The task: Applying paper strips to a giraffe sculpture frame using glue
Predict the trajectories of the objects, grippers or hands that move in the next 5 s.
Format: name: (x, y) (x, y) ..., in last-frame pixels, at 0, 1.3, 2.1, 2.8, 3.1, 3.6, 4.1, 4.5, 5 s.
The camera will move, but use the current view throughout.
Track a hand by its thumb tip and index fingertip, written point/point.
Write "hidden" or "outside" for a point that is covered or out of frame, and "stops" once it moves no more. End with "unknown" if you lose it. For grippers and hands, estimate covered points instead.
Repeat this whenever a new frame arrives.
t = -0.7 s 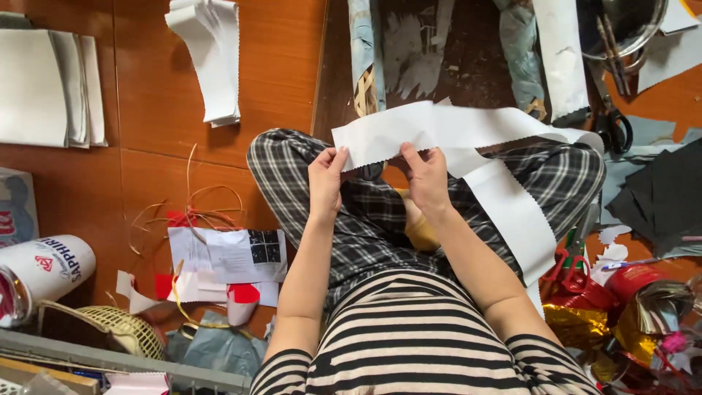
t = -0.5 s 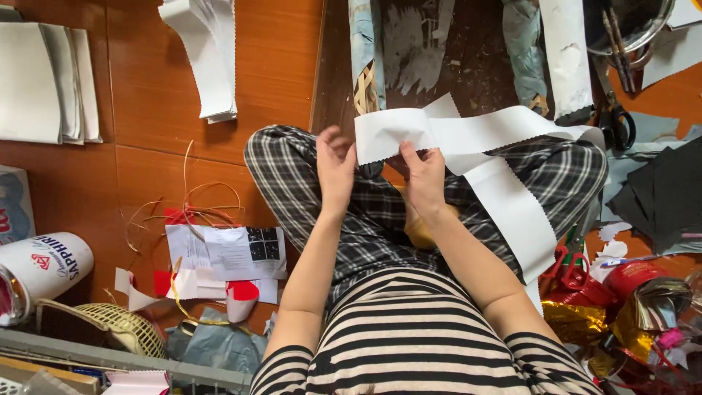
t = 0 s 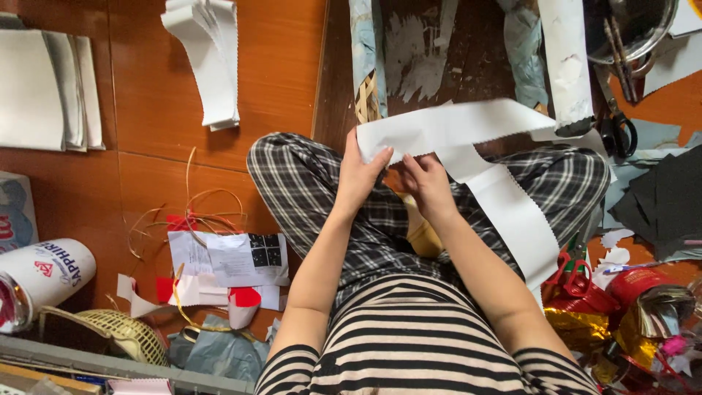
white paper strip with serrated edge: (444, 126) (361, 29) (415, 113) (358, 128) (295, 49) (383, 96) (392, 76) (347, 106) (364, 19)
left hand: (400, 148)/(365, 118) (426, 81)/(445, 46) (388, 144)/(357, 123) (374, 150)/(321, 117) (345, 45)/(291, 9) (382, 121)/(349, 99) (373, 127)/(353, 101) (388, 139)/(341, 85) (392, 37)/outside
right hand: (409, 151)/(415, 165) (355, 145)/(368, 109) (399, 146)/(393, 138) (346, 127)/(355, 99) (334, 143)/(373, 81) (387, 109)/(386, 124) (357, 109)/(362, 89) (338, 81)/(348, 81) (350, 91)/(351, 69)

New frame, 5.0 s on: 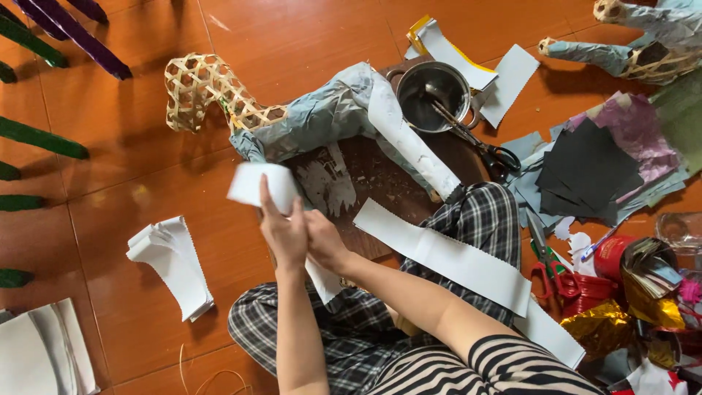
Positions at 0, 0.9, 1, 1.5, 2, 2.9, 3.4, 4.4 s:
white paper strip with serrated edge: (276, 197) (299, 248) (291, 249) (277, 216) (292, 218) (299, 232) stops
dark-handled glue brush: (453, 121) (453, 121) (453, 121) (453, 121) (453, 121) (453, 121) (453, 121) (428, 114)
left hand: (297, 200)/(257, 179) (330, 244)/(282, 229) (324, 243)/(275, 228) (271, 216)/(213, 213) (237, 203)/(253, 189) (286, 236)/(312, 241) (268, 215)/(265, 202) (266, 203)/(261, 186)
right hand: (296, 241)/(289, 227) (274, 228)/(278, 210) (273, 224)/(275, 223) (326, 196)/(321, 170) (344, 209)/(346, 210) (273, 205)/(274, 200) (312, 187)/(310, 155) (454, 144)/(438, 123)

